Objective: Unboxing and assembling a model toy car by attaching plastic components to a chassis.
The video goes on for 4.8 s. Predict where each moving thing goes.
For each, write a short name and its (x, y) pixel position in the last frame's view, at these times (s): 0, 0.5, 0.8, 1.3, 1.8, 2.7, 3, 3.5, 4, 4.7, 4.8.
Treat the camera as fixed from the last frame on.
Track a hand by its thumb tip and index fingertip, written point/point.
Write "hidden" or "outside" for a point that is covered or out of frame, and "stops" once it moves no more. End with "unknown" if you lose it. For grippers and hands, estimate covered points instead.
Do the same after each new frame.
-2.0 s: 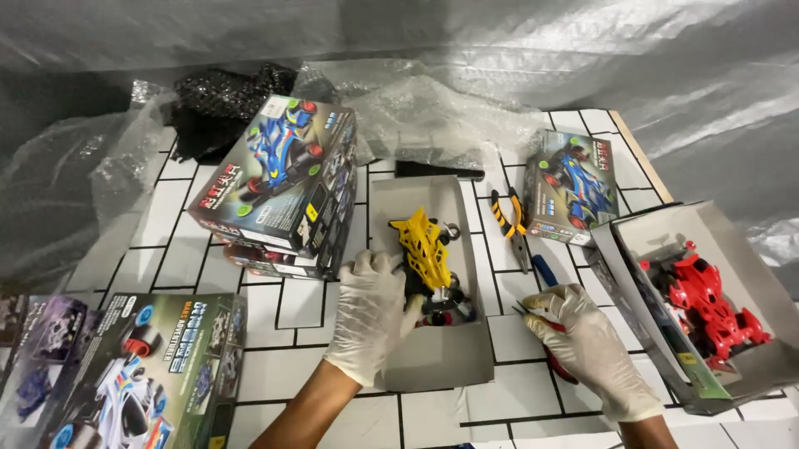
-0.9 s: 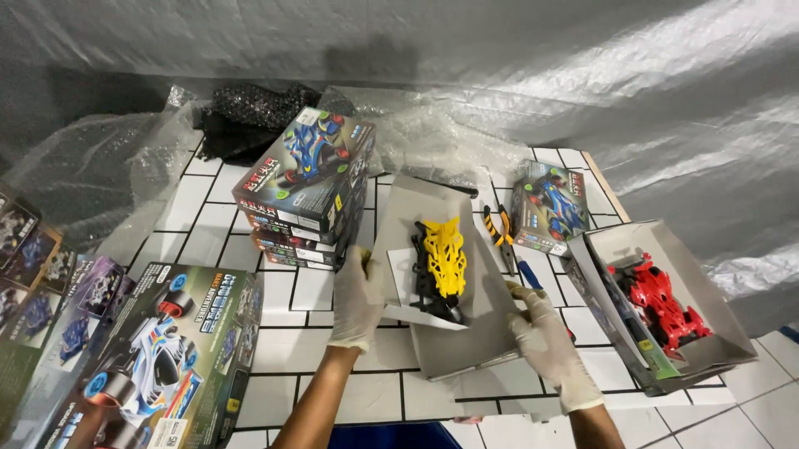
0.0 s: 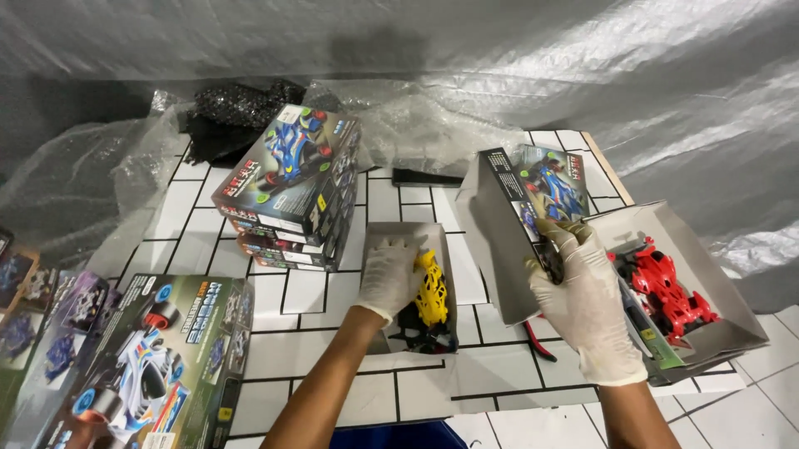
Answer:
yellow car body shell: (431, 289) (418, 225) (407, 236) (419, 240) (423, 253) hidden hidden hidden hidden hidden hidden
grey box tray with black car parts: (409, 289) (409, 289) (409, 289) (409, 289) (409, 289) (378, 292) (374, 303) (422, 348) hidden hidden hidden
maroon box lid with white car picture: (509, 234) (523, 234) (517, 240) (508, 234) (515, 230) (438, 286) (425, 277) (405, 273) (417, 287) (409, 287) (409, 287)
left hand: (424, 268)/(419, 253) (391, 229)/(385, 234) (391, 240)/(377, 243) (381, 243)/(404, 213) (406, 262)/(400, 234) (379, 309)/(370, 288) (364, 308)/(377, 294) (359, 312)/(353, 284) (387, 370)/(383, 309) (384, 372)/(382, 323) (385, 372)/(381, 324)
right hand: (532, 265)/(540, 223) (558, 266)/(562, 228) (550, 268)/(559, 229) (547, 268)/(552, 228) (551, 271)/(555, 227) (491, 382)/(485, 284) (470, 344)/(468, 292) (444, 324)/(436, 281) (461, 358)/(456, 306) (462, 346)/(462, 301) (462, 344)/(461, 301)

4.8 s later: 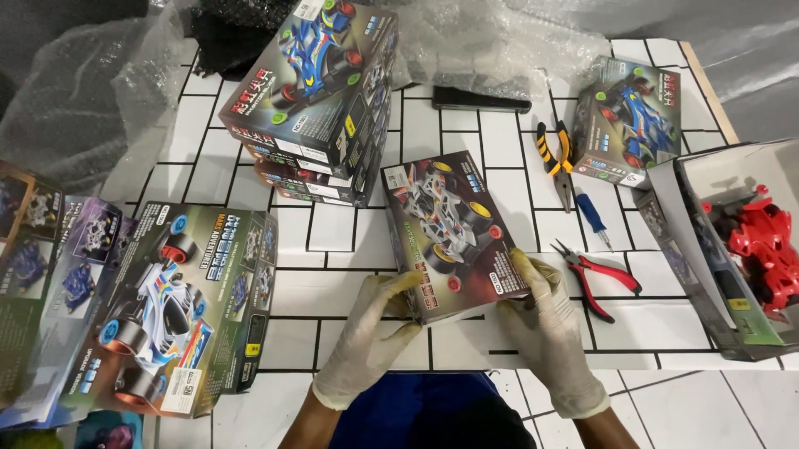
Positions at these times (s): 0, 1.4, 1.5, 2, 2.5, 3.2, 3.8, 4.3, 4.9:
maroon box lid with white car picture: (451, 234) (448, 221) (450, 220) (446, 229) (447, 254) (140, 312) (137, 301) (135, 276) (135, 276)
box lid with blue car picture: (310, 72) (310, 72) (310, 72) (310, 72) (310, 72) (310, 72) (307, 68) (442, 76) (458, 237)
left hand: (419, 326)/(418, 276) (484, 290)/(511, 260) (485, 293)/(512, 261) (490, 327)/(503, 273) (438, 319)/(402, 273) (121, 414)/(38, 391) (195, 389)/(144, 364) (326, 366)/(323, 334) (401, 280)/(391, 249)
right hand: (507, 301)/(513, 255) (505, 292)/(504, 290) (506, 290)/(504, 289) (551, 300)/(541, 284) (492, 300)/(501, 278) (239, 422)/(220, 358) (330, 161)/(309, 107) (500, 174)/(512, 106) (503, 316)/(502, 267)

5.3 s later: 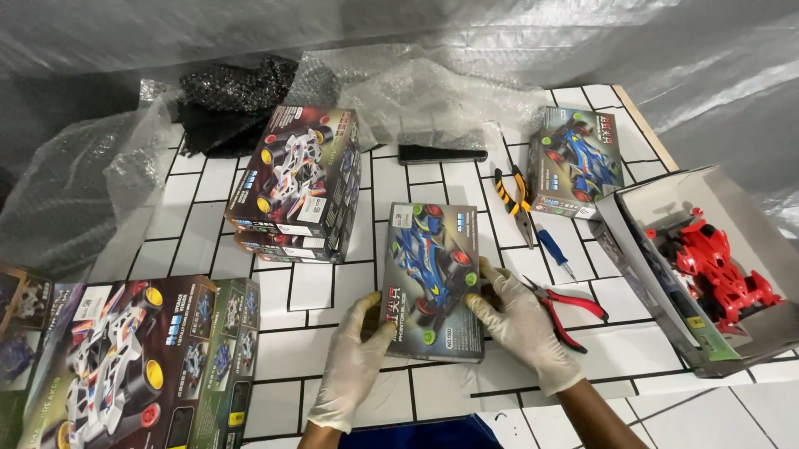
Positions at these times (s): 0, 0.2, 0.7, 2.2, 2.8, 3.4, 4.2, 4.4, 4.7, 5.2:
box lid with blue car picture: (433, 281) (434, 287) (434, 272) (391, 182) (424, 251) (417, 261) (472, 334) stops
grey box tray with sticker sheet: hidden hidden hidden (604, 323) (499, 266) (490, 253) (446, 229) (452, 226) (455, 224) (454, 234)
blue car body shell: hidden hidden hidden (439, 252) (439, 252) (439, 252) (439, 252) (439, 252) (439, 252) (448, 238)
black car chassis: hidden hidden hidden (442, 282) (442, 282) (442, 282) (442, 282) (442, 282) (442, 282) (442, 225)
small red roller: hidden hidden hidden (420, 296) (420, 296) (420, 296) (420, 296) (420, 296) (420, 296) (433, 281)
small red roller: hidden hidden hidden (470, 292) (470, 292) (470, 292) (470, 292) (470, 292) (470, 292) (476, 258)
left hand: (393, 325)/(382, 294) (394, 335)/(387, 310) (392, 331)/(376, 287) (311, 124)/(311, 128) (413, 194)/(411, 203) (413, 240)/(410, 234) (411, 247)/(399, 224) (409, 243)/(401, 219) (413, 243)/(407, 221) (450, 232)/(426, 180)
right hand: (468, 298)/(481, 256) (469, 312)/(474, 264) (493, 312)/(493, 265) (692, 342)/(691, 309) (572, 255)/(559, 230) (554, 241)/(543, 213) (481, 233)/(487, 197) (486, 230)/(492, 178) (492, 193)/(482, 213) (458, 193)/(458, 184)

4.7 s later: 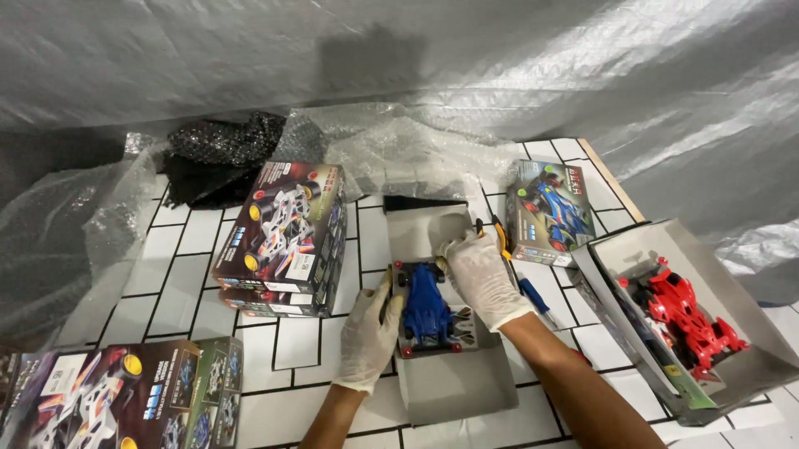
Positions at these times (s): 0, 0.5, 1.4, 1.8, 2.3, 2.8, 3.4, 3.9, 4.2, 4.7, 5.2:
blue car body shell: (426, 304) (433, 295) (442, 302) (431, 302) (415, 323) (411, 321) (419, 318) (423, 314) (420, 317) (412, 305) (408, 290)
black car chassis: (428, 334) (427, 282) (431, 288) (416, 284) (401, 305) (397, 304) (407, 299) (409, 298) (407, 301) (395, 288) (389, 272)
small red roller: hidden hidden hidden (429, 245) hidden hidden (419, 259) (433, 267) (442, 272) (455, 279) (455, 279)
small red roller: (398, 264) (399, 268) (416, 294) (398, 284) hidden hidden (396, 276) (399, 277) (397, 275) hidden hidden
small red roller: (406, 350) (420, 338) (433, 352) (430, 351) (412, 360) (413, 362) (419, 372) (421, 371) (417, 370) (419, 365) (413, 340)
small red roller: (456, 347) (461, 315) hidden hidden hidden hidden hidden hidden hidden hidden hidden
left hand: (399, 298)/(392, 275) (435, 288)/(410, 237) (442, 293)/(435, 269) (423, 286)/(413, 268) (409, 285)/(406, 266) (406, 285)/(402, 277) (419, 283)/(407, 290) (421, 285)/(415, 268) (418, 285)/(409, 276) (404, 279)/(396, 268) (383, 266)/(377, 267)
right hand: (473, 245)/(464, 264) (441, 250)/(441, 242) (464, 254)/(459, 252) (461, 259)/(457, 240) (390, 265)/(395, 279) (393, 271)/(400, 273) (460, 272)/(465, 269) (431, 265)/(430, 254) (421, 267)/(423, 258) (450, 277)/(446, 274) (450, 309)/(460, 292)

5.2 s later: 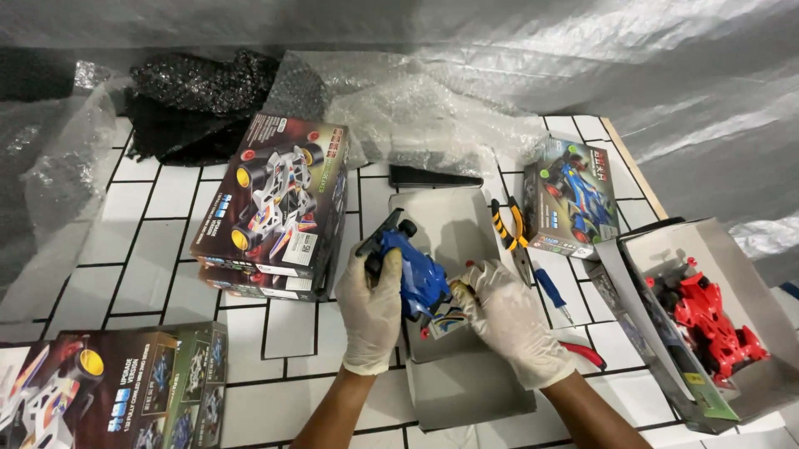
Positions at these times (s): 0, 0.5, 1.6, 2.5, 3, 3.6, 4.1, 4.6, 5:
blue car body shell: (418, 274) (412, 272) (422, 267) (418, 262) (422, 268) (416, 269) (408, 259) stops
black car chassis: (397, 253) (387, 253) (393, 256) (392, 250) (394, 251) (389, 250) (378, 246) stops
small red roller: (424, 333) (423, 330) hidden hidden (477, 319) stops
left hand: (396, 250)/(388, 249) (392, 246)/(384, 246) (399, 258)/(386, 242) (396, 258)/(379, 239) (399, 262)/(386, 245) (389, 252)/(380, 239) (375, 250)/(365, 237) stops
right hand: (457, 293)/(469, 276) (487, 297)/(486, 284) (445, 309)/(454, 292) (440, 309)/(456, 300) (460, 267)/(450, 255) (443, 271)/(440, 240) (439, 286)/(453, 269) (444, 283)/(451, 279) (467, 269)/(466, 254)

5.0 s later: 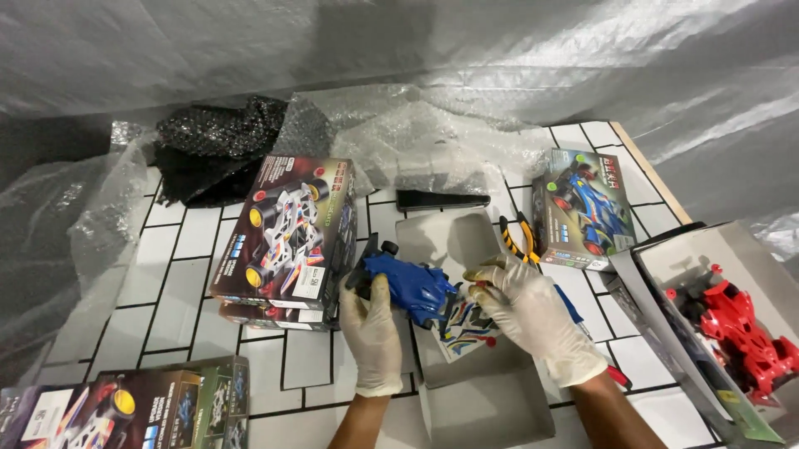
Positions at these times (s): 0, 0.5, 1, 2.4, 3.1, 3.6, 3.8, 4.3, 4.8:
blue car body shell: (412, 286) (429, 287) (450, 266) stops
black car chassis: (385, 273) (399, 275) (407, 294) (421, 328) (437, 325) (432, 321) (419, 311) (456, 308) (465, 316)
left hand: (380, 278)/(372, 265) (389, 283)/(389, 267) (369, 284)/(375, 268) (418, 283)/(424, 282) (423, 281)/(430, 281) (412, 288)/(426, 284) (401, 269)/(405, 268) (414, 269)/(420, 265) (390, 284)/(414, 276)
right hand: (472, 291)/(471, 276) (434, 328)/(441, 266) (457, 297)/(465, 248) (425, 315)/(424, 322) (448, 283)/(445, 276) (458, 273)/(444, 269) (508, 255)/(498, 255) (449, 286)/(453, 286) (494, 273)/(485, 257)

